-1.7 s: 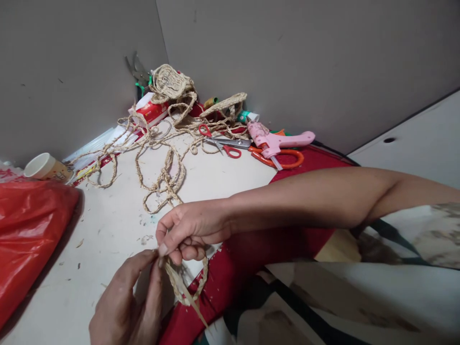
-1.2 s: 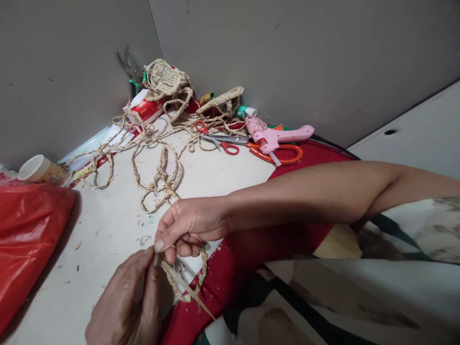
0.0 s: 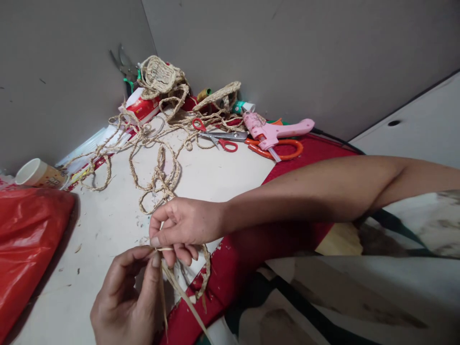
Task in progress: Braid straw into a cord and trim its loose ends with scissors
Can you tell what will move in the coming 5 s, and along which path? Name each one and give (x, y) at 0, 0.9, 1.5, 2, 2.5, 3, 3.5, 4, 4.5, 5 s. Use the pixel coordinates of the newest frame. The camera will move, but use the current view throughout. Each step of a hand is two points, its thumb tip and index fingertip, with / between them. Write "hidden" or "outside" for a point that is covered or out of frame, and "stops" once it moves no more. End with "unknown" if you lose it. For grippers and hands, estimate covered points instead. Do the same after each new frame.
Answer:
braided straw cord: (207, 259) (208, 261) (208, 261) (205, 258) (205, 269) (207, 259) (204, 258) (205, 257) (204, 261) (200, 259)
left hand: (158, 258)/(149, 254) (160, 256)/(148, 246) (155, 260)/(146, 258) (155, 264)/(151, 264) (155, 263)/(152, 259) (156, 257)/(144, 258) (154, 262)/(147, 262) (155, 263)/(152, 259) (149, 254)/(144, 259) (140, 249)/(141, 260)
right hand: (148, 245)/(155, 244) (160, 257)/(153, 255) (156, 249)/(160, 251) (149, 253)/(156, 251) (163, 258)/(164, 255) (165, 250)/(166, 254) (157, 256)/(157, 254) (163, 254)/(160, 252) (162, 251)/(157, 254) (163, 245)/(161, 250)

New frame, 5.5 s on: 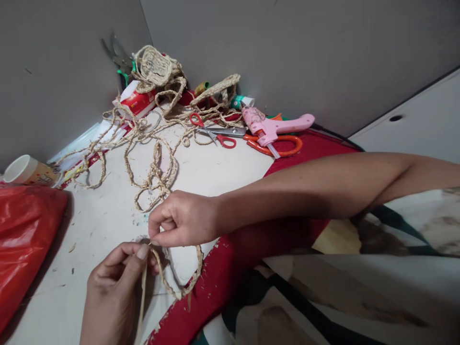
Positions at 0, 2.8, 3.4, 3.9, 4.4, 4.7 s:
braided straw cord: (199, 255) (176, 228) (175, 255) (173, 254) (163, 252) (165, 259)
small red-handled scissors: (211, 133) (198, 117) (127, 251) (127, 246) (139, 232) (141, 240)
left hand: (148, 251)/(148, 263) (141, 241)/(141, 241) (130, 243)/(125, 246) (121, 242)/(119, 248) (105, 242)/(109, 246) (120, 244)/(124, 246)
right hand: (158, 240)/(161, 246) (202, 98)/(201, 106) (145, 233)/(144, 232) (151, 249)/(148, 242) (156, 243)/(170, 218) (159, 248)/(171, 226)

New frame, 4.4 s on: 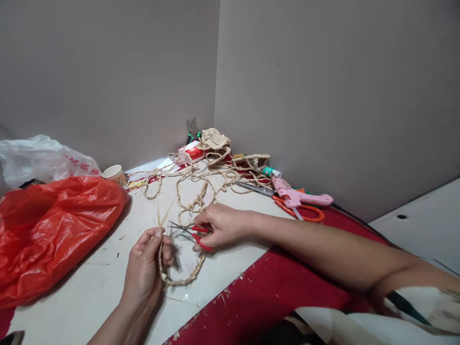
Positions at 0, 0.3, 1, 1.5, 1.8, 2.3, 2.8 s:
braided straw cord: (201, 259) (202, 266) (200, 260) (205, 248) stops
small red-handled scissors: (192, 231) (192, 238) (191, 235) (201, 191) (200, 190) stops
left hand: (165, 230)/(163, 236) (175, 235)/(174, 241) (175, 234)/(175, 247) (159, 228)/(150, 219) (169, 221)/(161, 227) (187, 214)/(181, 218) (174, 221)/(166, 221)
right hand: (197, 249)/(213, 233) (199, 254)/(212, 239) (194, 249)/(211, 240) (191, 199)/(212, 204) (192, 201)/(213, 205) (193, 199)/(211, 203) (190, 202)/(210, 205)

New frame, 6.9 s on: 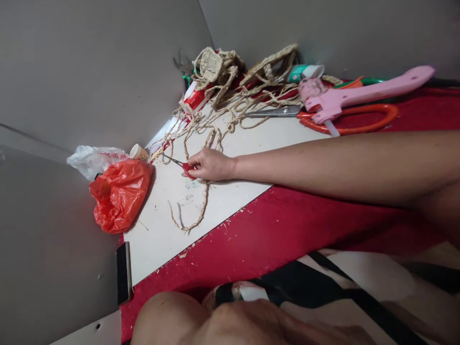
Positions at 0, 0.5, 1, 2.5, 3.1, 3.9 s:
braided straw cord: (206, 196) (206, 196) (204, 204) (201, 213) (198, 218) (203, 210)
small red-handled scissors: (184, 166) (180, 168) (184, 182) (188, 198) (193, 210) (190, 196)
right hand: (185, 175)/(197, 177) (181, 179)/(197, 176) (190, 189)/(198, 187) (194, 203)/(206, 199) (204, 214)/(207, 203) (195, 200)/(204, 195)

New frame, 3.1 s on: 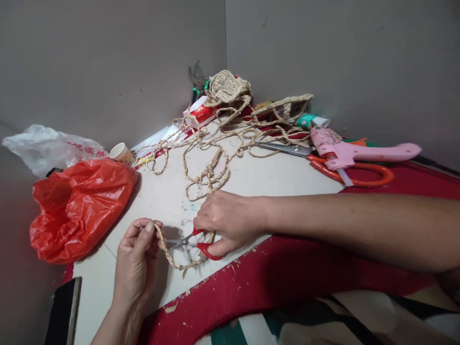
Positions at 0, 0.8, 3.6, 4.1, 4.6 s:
braided straw cord: (204, 257) (206, 243) (197, 208) (197, 208) (186, 204)
small red-handled scissors: (190, 241) (188, 221) (227, 108) (178, 134) (115, 88)
left hand: (155, 224)/(152, 226) (155, 222)/(165, 217) unknown
right hand: (207, 248)/(209, 233) (197, 228)/(205, 221) (224, 116)/(233, 122) (174, 144)/(176, 140) (108, 104)/(126, 114)

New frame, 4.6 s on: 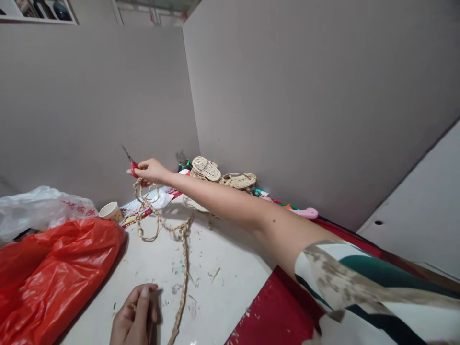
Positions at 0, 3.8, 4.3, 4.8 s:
braided straw cord: (185, 259) (183, 279) (181, 282) (180, 267)
small red-handled scissors: (132, 164) (166, 240) (164, 241) (172, 223)
right hand: (124, 173)/(134, 180) (155, 254)/(158, 242) (153, 254)/(156, 240) (160, 231)/(167, 222)

